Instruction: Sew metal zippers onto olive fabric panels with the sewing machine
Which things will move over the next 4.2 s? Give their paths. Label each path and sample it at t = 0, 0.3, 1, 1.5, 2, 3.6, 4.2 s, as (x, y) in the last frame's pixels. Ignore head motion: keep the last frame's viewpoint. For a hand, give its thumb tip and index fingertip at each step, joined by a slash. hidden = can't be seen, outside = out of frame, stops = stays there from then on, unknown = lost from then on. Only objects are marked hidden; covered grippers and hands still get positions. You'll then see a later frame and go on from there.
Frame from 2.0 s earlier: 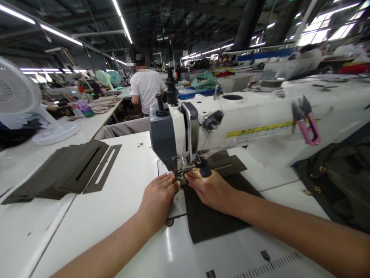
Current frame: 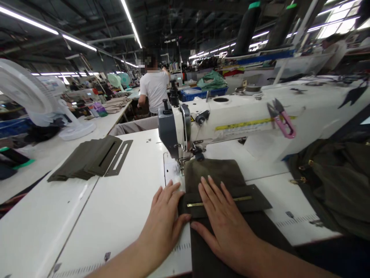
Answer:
olive fabric panel with metal zipper: (225, 205) (222, 225) (202, 259) (197, 267) (199, 269) (213, 265) outside
left hand: (182, 212)/(186, 195) (180, 226)/(175, 222) (155, 271)/(152, 257) (150, 277)/(147, 260) (179, 217)/(178, 199) (185, 223)/(178, 207) (184, 233)/(176, 207)
right hand: (194, 220)/(198, 188) (196, 240)/(194, 207) outside/(173, 236) outside/(171, 237) (201, 231)/(195, 209) (241, 257)/(215, 224) (256, 277)/(222, 233)

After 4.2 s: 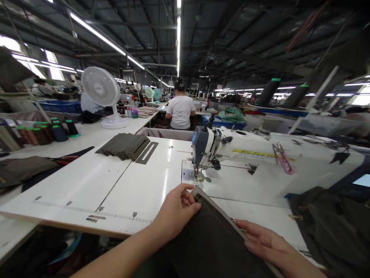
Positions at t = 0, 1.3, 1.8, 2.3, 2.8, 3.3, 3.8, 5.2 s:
olive fabric panel with metal zipper: (211, 239) (204, 236) (213, 247) (208, 248) (208, 237) (207, 215) (225, 223) (223, 208)
left hand: (201, 206)/(196, 191) (201, 209)/(199, 211) (209, 218)/(205, 222) (199, 228)/(193, 223) (203, 207)/(196, 213) (199, 193)/(198, 195) (225, 198)/(224, 196) (206, 200)/(204, 189)

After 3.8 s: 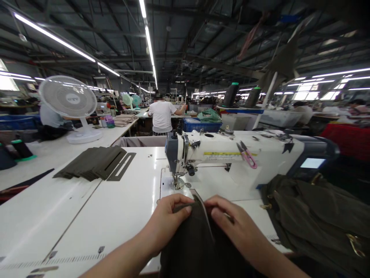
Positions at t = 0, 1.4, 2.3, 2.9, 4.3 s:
olive fabric panel with metal zipper: (199, 239) (202, 216) (199, 202) (200, 197) (198, 200)
left hand: (197, 210)/(198, 207) (185, 211)/(183, 199) (183, 203)/(181, 190) (183, 203)/(180, 190) (183, 208)/(179, 190)
right hand: (207, 208)/(203, 209) (187, 195)/(181, 188) (183, 185)/(178, 183) (184, 184)/(176, 181) (183, 182)/(176, 181)

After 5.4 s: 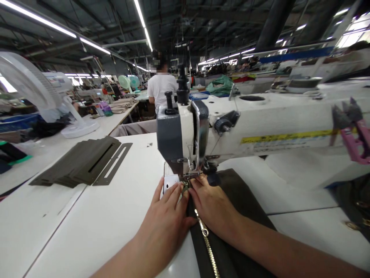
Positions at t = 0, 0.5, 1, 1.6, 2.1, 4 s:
olive fabric panel with metal zipper: (228, 224) (227, 222) (234, 232) outside hidden hidden
left hand: (195, 217)/(191, 193) (194, 219)/(192, 193) (191, 232)/(190, 201) outside/(205, 239) unknown
right hand: (194, 187)/(188, 186) (194, 187)/(186, 186) (204, 200)/(191, 186) (226, 249)/(214, 224) outside unknown

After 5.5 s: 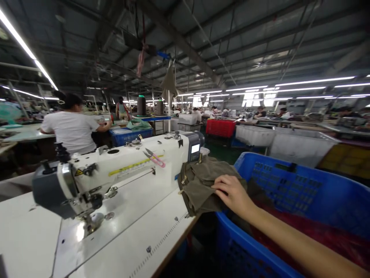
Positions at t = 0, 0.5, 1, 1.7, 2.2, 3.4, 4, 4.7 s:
olive fabric panel with metal zipper: (207, 193) (207, 197) (172, 222) (140, 252) outside (134, 258) (134, 258) (124, 263)
right hand: (215, 191)/(212, 191) (212, 186)/(213, 190) (162, 207)/(161, 214) (139, 263)/(139, 271) (134, 253)/(139, 259) (137, 213)/(146, 215) (131, 214)/(131, 215) outside/(93, 253)

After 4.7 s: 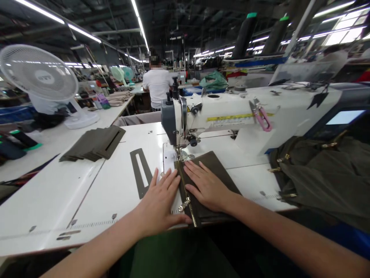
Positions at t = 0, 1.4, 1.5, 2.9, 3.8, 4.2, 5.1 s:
olive fabric panel with metal zipper: (205, 188) (207, 189) (207, 191) (210, 178) (203, 189) (203, 176) (204, 178)
olive slotted facing strip: (142, 171) (153, 193) (157, 189) (167, 182) (184, 193) (187, 182) (187, 185)
left hand: (191, 222)/(183, 181) (142, 176)/(151, 173) (150, 175)/(157, 169) (170, 182)/(178, 170) (175, 180)/(181, 176) (178, 166)/(182, 164) (177, 164)/(183, 163)
right hand: (186, 186)/(182, 169) (190, 183)/(184, 168) (189, 185)/(182, 170) (184, 179)/(179, 162) (192, 182)/(180, 167) (192, 171)/(183, 159) (193, 169)/(183, 158)

